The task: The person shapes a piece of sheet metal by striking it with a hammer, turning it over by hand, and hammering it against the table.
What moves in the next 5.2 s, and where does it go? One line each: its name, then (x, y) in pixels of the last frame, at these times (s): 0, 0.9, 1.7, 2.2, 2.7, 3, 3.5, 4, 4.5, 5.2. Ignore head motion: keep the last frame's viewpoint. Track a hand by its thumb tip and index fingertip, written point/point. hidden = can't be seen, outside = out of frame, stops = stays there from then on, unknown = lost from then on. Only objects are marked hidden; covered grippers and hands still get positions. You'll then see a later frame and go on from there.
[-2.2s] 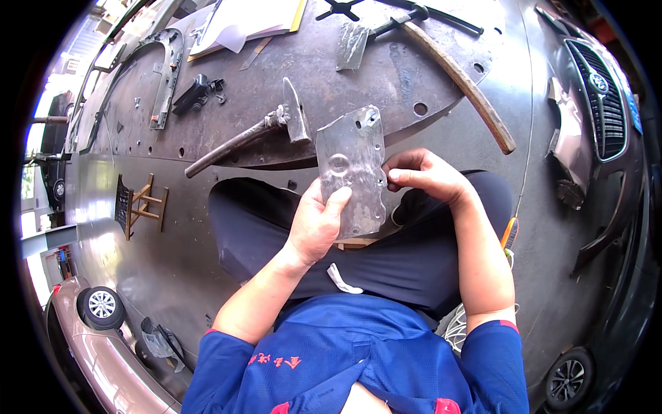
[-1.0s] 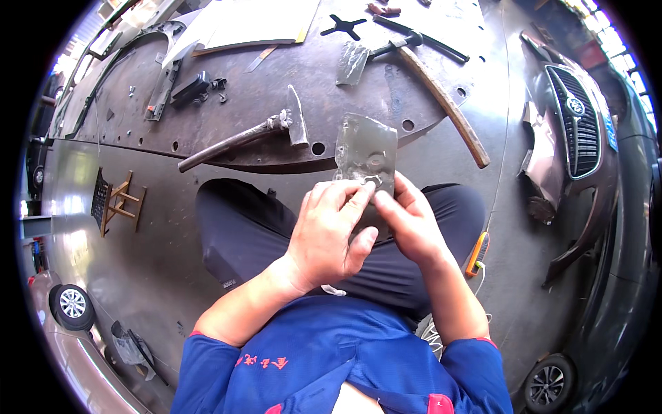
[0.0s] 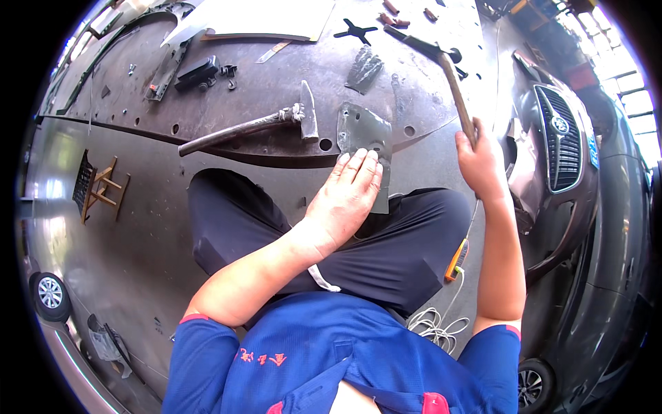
gray sheet metal plate with holes: (365, 151) (367, 147) (368, 149) (373, 147) (365, 145) (372, 142) (368, 136) stops
wooden-handled body hammer: (458, 101) (519, 107) (449, 106) (423, 161) (462, 122) (442, 142) (496, 113) (467, 146) (453, 144) (450, 147)
left hand: (364, 193)/(377, 165) (365, 188)/(376, 161) (367, 194)/(379, 166) (370, 187)/(383, 158) (366, 181)/(376, 155) (369, 183)/(380, 157) (371, 174)/(381, 150) (375, 175)/(389, 146) (374, 172)/(383, 149) (378, 167)/(387, 145)
right hand: (459, 135)/(469, 123) (491, 175)/(488, 176) (431, 161)/(440, 169) (437, 188)/(447, 192) (462, 175)/(469, 183) (447, 183)/(457, 190) (480, 162)/(478, 171) (453, 189)/(462, 197) (455, 184)/(464, 189) (450, 197)/(458, 201)

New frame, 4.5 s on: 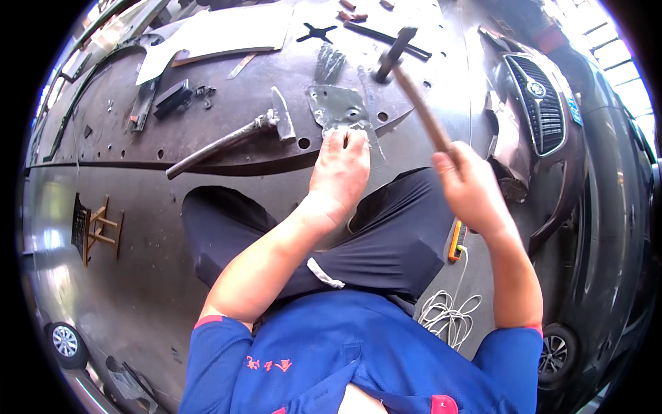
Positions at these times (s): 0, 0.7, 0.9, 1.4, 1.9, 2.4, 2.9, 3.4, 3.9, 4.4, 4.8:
gray sheet metal plate with holes: (344, 126) (346, 121) (349, 119) (350, 118) (346, 120) (348, 123) (345, 126) (343, 137) (343, 138) (337, 145) (337, 145)
wooden-handled body hammer: (425, 116) (422, 120) (474, 117) (439, 116) (405, 103) (412, 108) (389, 79) (381, 98) (375, 119) (399, 98) (381, 124)
left hand: (356, 160)/(361, 136) (359, 154)/(363, 131) (360, 156)/(365, 133) (362, 157)/(365, 134) (362, 159)/(365, 134) (360, 161)/(364, 139) (359, 166)/(361, 147) (356, 178)/(360, 156) (347, 184)/(354, 162) (336, 192)/(347, 169) (332, 193)/(346, 171)
right hand: (434, 154)/(445, 159) (432, 168)/(442, 172) (444, 168)/(451, 174) (434, 153)/(444, 156) (414, 143)/(426, 149) (417, 140)/(429, 147) (398, 121)/(408, 128) (397, 131)/(411, 136) (394, 144)/(407, 147) (406, 145)/(419, 150) (399, 149)/(411, 153)

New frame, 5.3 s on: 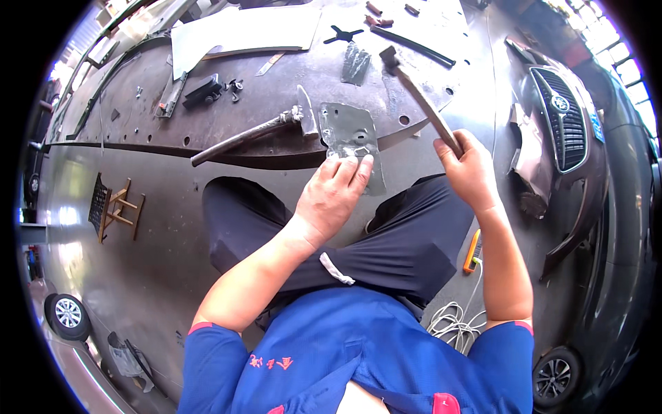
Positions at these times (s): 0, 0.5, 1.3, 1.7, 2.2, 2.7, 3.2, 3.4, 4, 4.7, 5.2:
gray sheet metal plate with holes: (352, 146) (330, 132) (352, 173) (353, 172) (356, 169) (357, 165) (362, 166) (362, 167) (368, 145) (372, 132) (375, 130)
wooden-handled body hammer: (426, 106) (431, 95) (434, 106) (434, 106) (434, 106) (434, 106) (434, 106) (434, 106) (434, 106) (434, 106) (441, 99)
left hand: (353, 186)/(369, 160) (291, 164)/(294, 142) (345, 178)/(358, 188) (317, 171)/(354, 183) (337, 172)/(355, 172) (337, 170)/(351, 163) (337, 168)/(351, 165) (338, 168)/(358, 171) (313, 164)/(345, 164) (366, 165)/(371, 136) (366, 160)/(372, 134)
right hand: (439, 143)/(448, 147) (422, 127)/(431, 118) (368, 164)/(358, 172) (364, 168)/(357, 174) (373, 168)/(362, 164) (375, 175)/(362, 165) (375, 171)/(366, 166) (375, 168)/(366, 167) (385, 151)/(375, 150) (384, 158)/(370, 163) (447, 131)/(455, 121)

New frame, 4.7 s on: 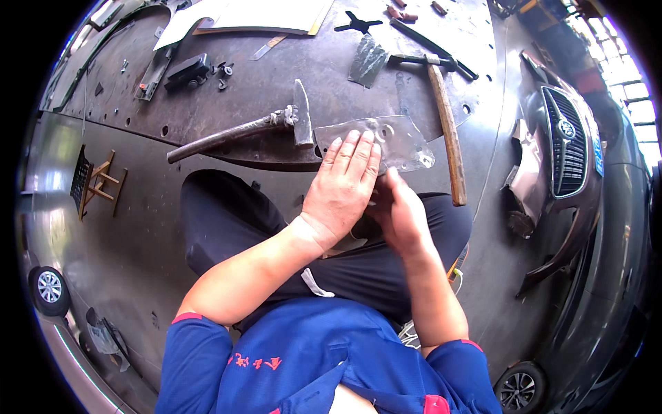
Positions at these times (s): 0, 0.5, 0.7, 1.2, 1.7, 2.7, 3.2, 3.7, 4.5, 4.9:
wooden-handled body hammer: (448, 122) (457, 117) (487, 131) (407, 153) (410, 132) (401, 154) (452, 122) (453, 132) (387, 134) (412, 145)
left hand: (362, 180)/(372, 148) (362, 174)/(374, 147) (360, 176)/(370, 149) (364, 174)/(374, 148) (358, 174)/(367, 149) (354, 171)/(364, 146) (353, 171)/(364, 145) (359, 170)/(368, 144) (353, 165)/(361, 139) (352, 166)/(362, 142)
right hand: (383, 175)/(366, 176) (457, 154)/(467, 142) (472, 193)/(458, 196) (413, 213)/(412, 223) (423, 195)/(426, 210) (411, 205)/(422, 218) (450, 196)/(452, 216) (434, 204)/(438, 211) (412, 184)/(432, 202) (414, 192)/(420, 209)

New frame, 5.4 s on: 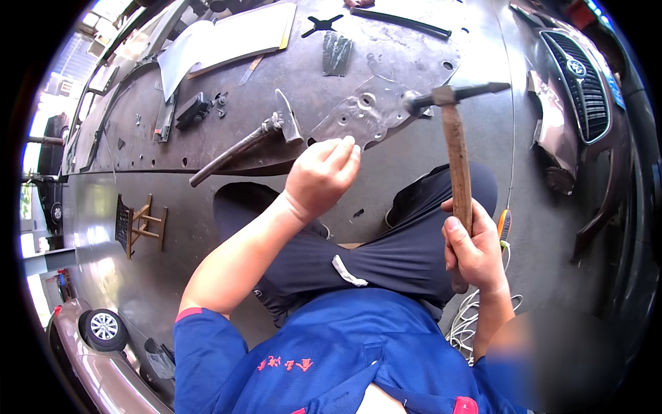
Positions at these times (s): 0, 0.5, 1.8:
wooden-handled body hammer: (458, 166) (408, 141) (456, 53)
left hand: (348, 164)/(357, 147) (367, 158)/(370, 142) (365, 156)/(368, 135)
right hand: (448, 219)/(444, 207) (422, 182)/(435, 182) (436, 134)/(452, 131)

